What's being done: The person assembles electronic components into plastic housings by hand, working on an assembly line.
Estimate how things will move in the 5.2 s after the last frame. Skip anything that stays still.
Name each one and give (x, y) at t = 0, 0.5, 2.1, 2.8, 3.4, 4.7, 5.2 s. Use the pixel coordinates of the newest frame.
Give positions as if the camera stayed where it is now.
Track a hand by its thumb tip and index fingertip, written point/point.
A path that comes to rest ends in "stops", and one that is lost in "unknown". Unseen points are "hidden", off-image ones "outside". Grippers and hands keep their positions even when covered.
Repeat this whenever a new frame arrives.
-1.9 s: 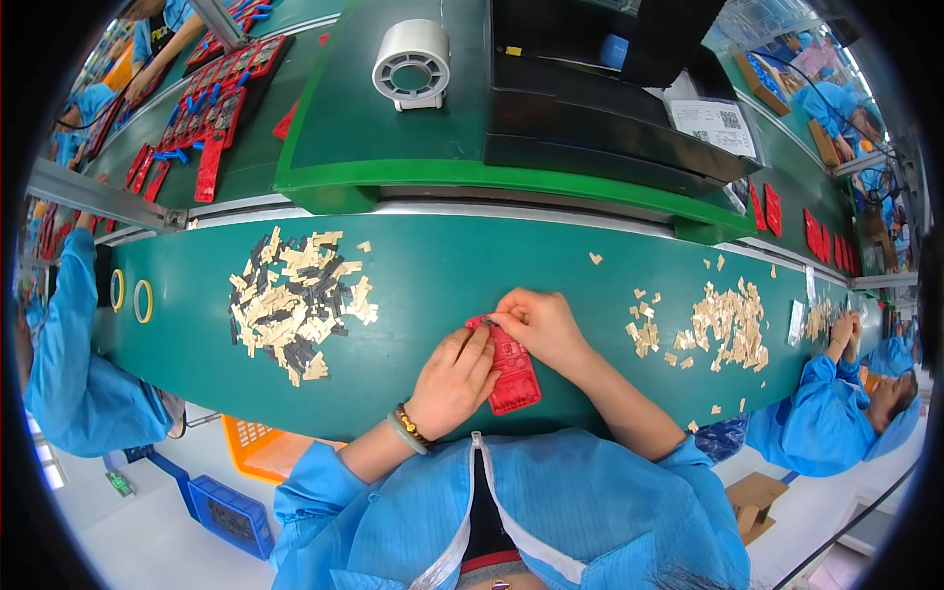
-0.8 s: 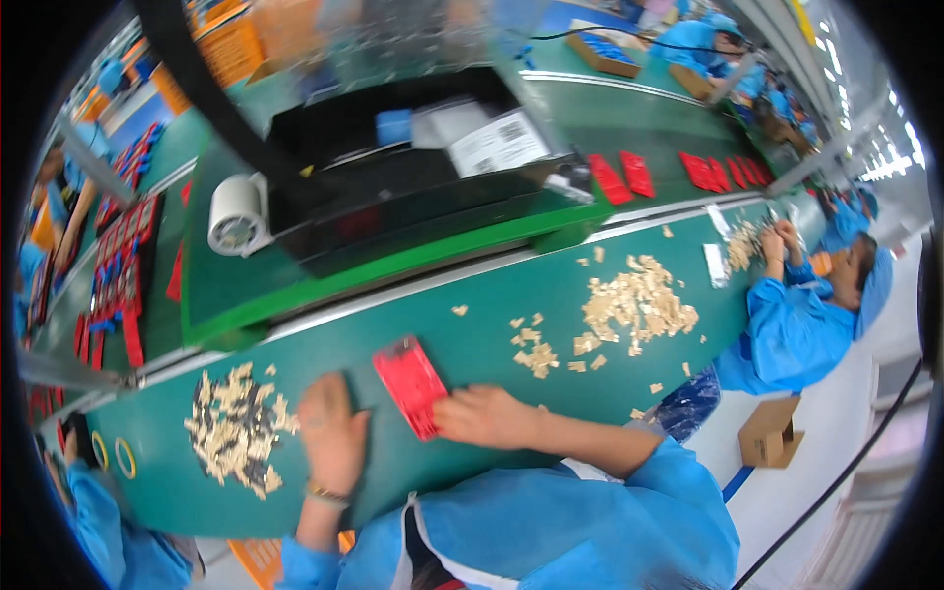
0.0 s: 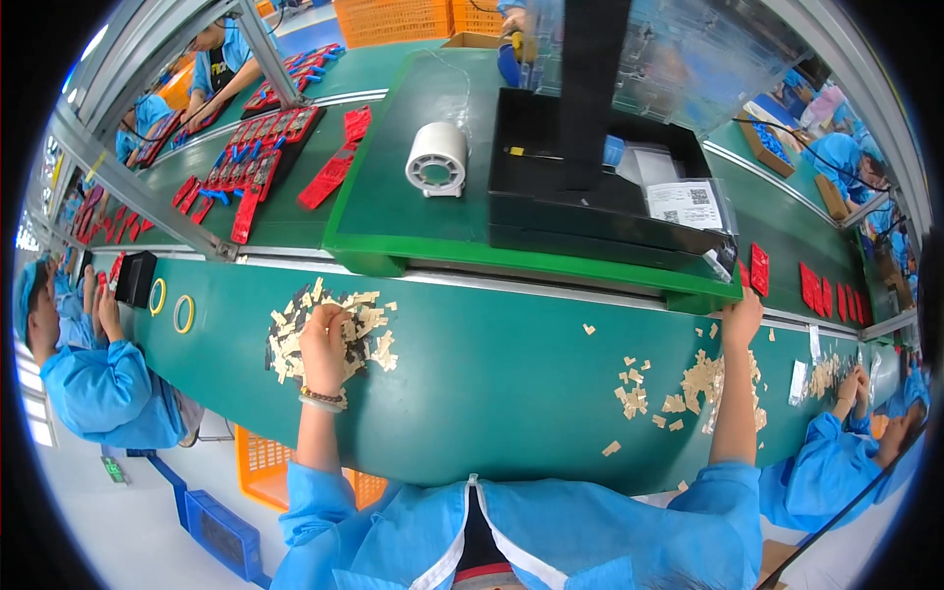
red plastic housing: (742, 280) (542, 396) (542, 401) stops
small adhesive strip: hidden (430, 352) (524, 411) (539, 391) (553, 361) stops
left hand: (338, 315)/(338, 310) (426, 340)/(427, 335) (514, 420)/(520, 406) (527, 381)/(542, 367) (549, 413)/(550, 382) (544, 413)/(544, 392) (546, 413)/(550, 384)
right hand: (734, 300)/(736, 283) (518, 444)/(514, 429) (590, 384)/(599, 373) (559, 399)/(564, 382) (561, 359)/(562, 363) (557, 363)/(560, 368) (555, 372)/(564, 362)

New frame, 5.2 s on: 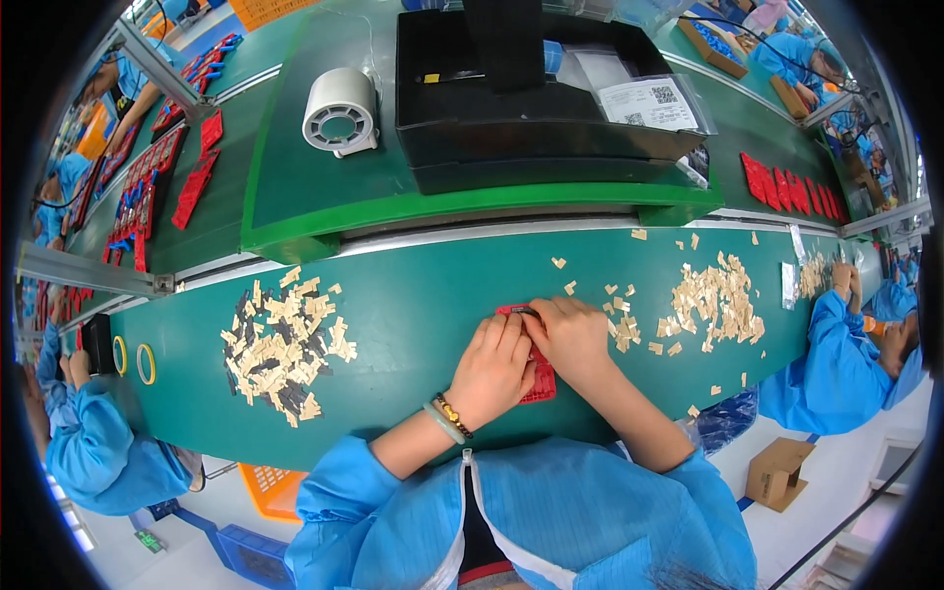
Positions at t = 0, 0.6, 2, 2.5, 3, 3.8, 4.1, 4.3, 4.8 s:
red plastic housing: hidden hidden hidden hidden hidden (514, 313) (492, 363) stops
small adhesive strip: hidden hidden hidden hidden hidden (445, 328) (496, 348) (493, 342) (528, 423)
left hand: (529, 364)/(526, 332) (531, 342)/(530, 309) (298, 351)/(269, 324) (282, 345)/(272, 327) (289, 339)/(286, 338) (437, 340)/(439, 316) (486, 358)/(490, 349) (488, 357)/(495, 354) (514, 423)/(515, 419)
right hand: (529, 317)/(536, 304) (544, 391)/(544, 372) (464, 490)/(437, 459) (597, 460)/(580, 440) (582, 187)/(587, 169) (544, 362)/(538, 347) (500, 360)/(498, 330) (499, 356)/(498, 335) (532, 347)/(529, 346)

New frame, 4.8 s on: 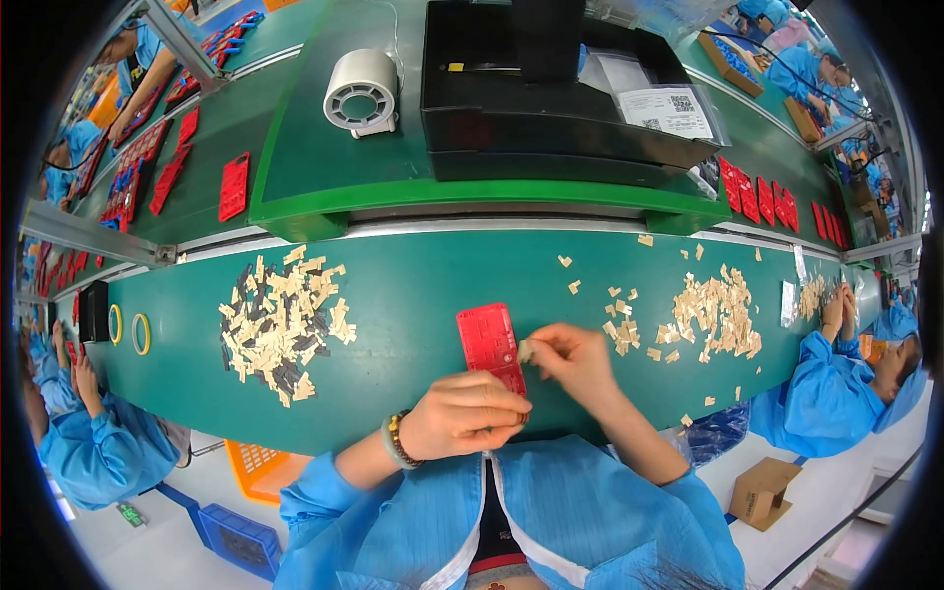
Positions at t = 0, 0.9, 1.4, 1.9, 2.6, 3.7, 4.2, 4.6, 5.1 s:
red plastic housing: hidden hidden hidden hidden hidden hidden (527, 329) (491, 337) (491, 337)
small adhesive strip: (524, 417) (489, 353) (486, 314) (483, 314) hidden hidden hidden hidden hidden
small adhesive strip: hidden hidden hidden hidden hidden hidden (321, 299) (431, 338) (461, 336)
left hand: (510, 417)/(511, 413) (474, 352)/(491, 310) (493, 372)/(485, 337) (494, 370)/(485, 339) (496, 343)/(497, 306) (272, 306)/(269, 309) (327, 310)/(320, 301) (435, 349)/(428, 338) (453, 345)/(456, 342)
right hand: (531, 343)/(528, 342) (510, 359)/(508, 339) (492, 308)/(495, 314) (490, 311)/(496, 310) (511, 409)/(506, 389) (698, 212)/(696, 193) (533, 383)/(526, 373) (442, 340)/(433, 319) (463, 345)/(466, 330)

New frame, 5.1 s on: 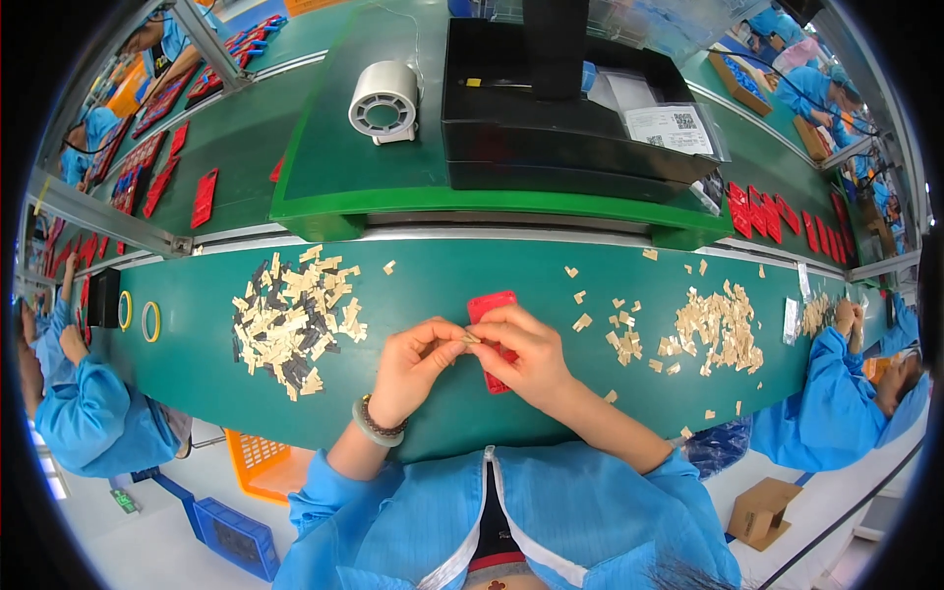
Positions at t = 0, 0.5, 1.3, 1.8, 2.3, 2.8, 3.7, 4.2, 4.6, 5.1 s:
red plastic housing: (499, 342) (499, 342) (503, 341) (505, 345) (504, 346) (505, 346) (491, 347) (480, 331) hidden hidden
red plastic housing: hidden hidden hidden hidden hidden hidden hidden (753, 227) (743, 296) (500, 355)
small adhesive strip: (470, 338) (517, 385) (502, 327) (496, 301) (495, 303) (491, 303) hidden hidden hidden hidden
left hand: (463, 346)/(466, 343) (501, 395)/(510, 378) (484, 338)/(490, 301) (501, 358)/(494, 327) (498, 355)/(494, 327) (497, 353)/(495, 327) (488, 329)/(489, 294) (487, 386)/(506, 344) (428, 249)/(432, 243) (343, 290)/(337, 277)
right hand: (472, 346)/(476, 332) (535, 369)/(547, 351) (510, 341)/(511, 333) (500, 296)/(507, 299) (501, 298)/(507, 300) (498, 298)/(505, 296) (731, 284)/(734, 275) (755, 253)/(760, 241) (716, 327)/(722, 328) (506, 407)/(499, 396)

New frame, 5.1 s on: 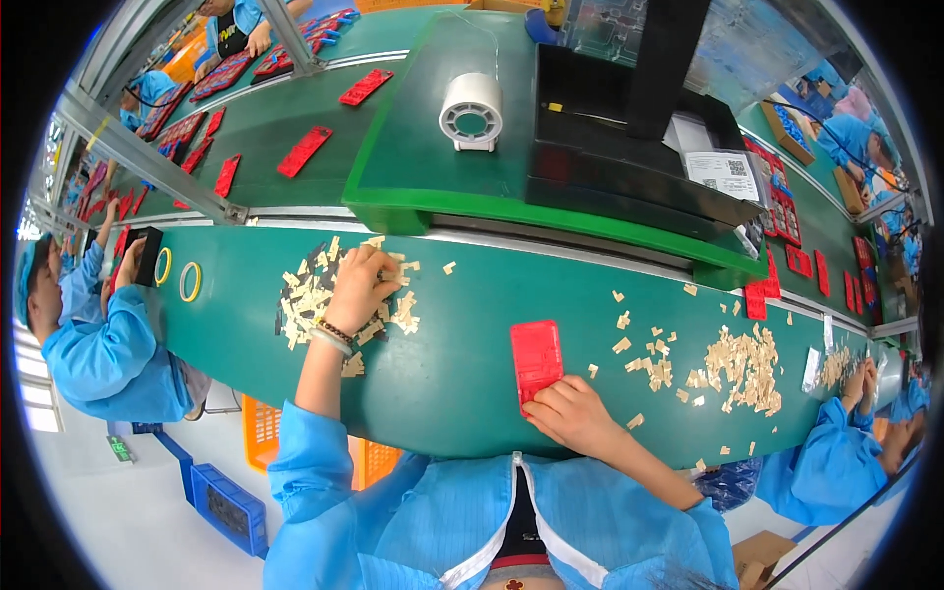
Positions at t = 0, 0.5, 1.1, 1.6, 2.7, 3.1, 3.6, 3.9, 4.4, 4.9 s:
small adhesive strip: hidden hidden hidden hidden (551, 362) (554, 366) (546, 344) (542, 332) (536, 315) (527, 322)
left hand: (394, 286)/(390, 272) (403, 286)/(396, 280) (392, 296)/(384, 284) (408, 299)/(408, 286) (548, 365)/(551, 359) (547, 382)/(548, 376) (569, 397)/(571, 384) (533, 365)/(538, 356) (514, 341)/(518, 311) (532, 375)/(528, 351)
right hand: (537, 418)/(532, 406) (534, 426)/(529, 415) (526, 407)/(522, 395) (534, 398)/(529, 385) (560, 364)/(556, 354) (561, 378)/(558, 363) (583, 392)/(592, 380) (565, 398)/(575, 384) (547, 319)/(553, 314) (533, 319)/(537, 323)

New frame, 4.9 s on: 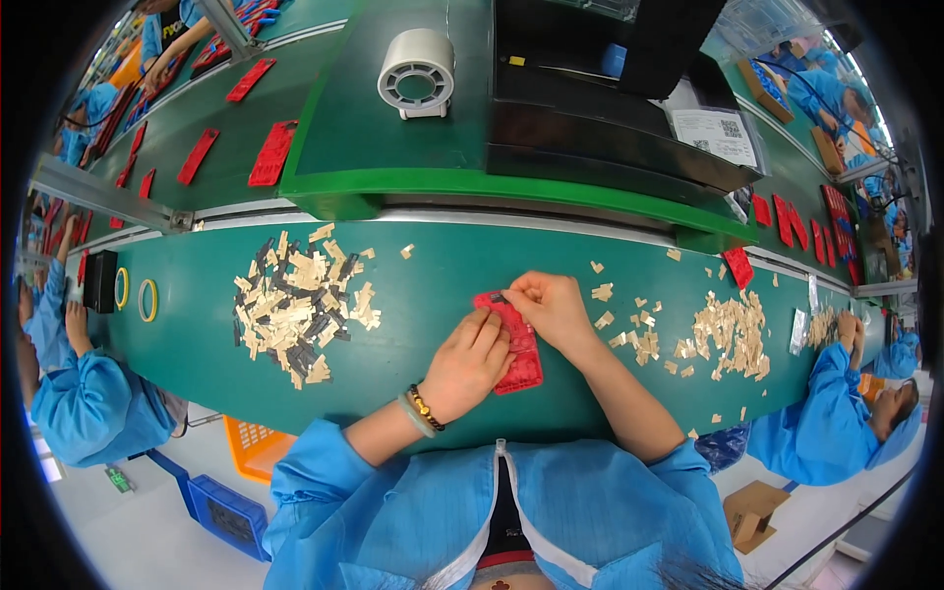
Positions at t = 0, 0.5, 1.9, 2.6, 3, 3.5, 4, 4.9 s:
red plastic housing: (509, 342) (502, 339) (532, 314) (583, 228) (494, 346) (494, 338) hidden hidden
red plastic housing: (737, 265) (737, 265) (737, 265) (737, 265) (737, 265) (737, 265) (730, 256) (536, 354)
small adhesive strip: (500, 298) hidden (541, 264) (519, 285) (504, 299) (502, 292) hidden hidden
small adhesive strip: hidden hidden hidden hidden (451, 296) (439, 292) (451, 306) (525, 346)
left hand: (511, 357)/(504, 331) (497, 355)/(498, 331) (465, 290)/(441, 247) (365, 274)/(358, 272) (434, 300)/(443, 300) (431, 299)/(437, 303) (445, 314)/(447, 313) (513, 355)/(520, 348)
right hand: (506, 295)/(511, 299) (508, 305)/(513, 295) (559, 360)/(553, 349) (604, 246)/(597, 213) (499, 367)/(510, 302) (490, 390)/(482, 340) (718, 278)/(719, 260) (529, 360)/(533, 339)

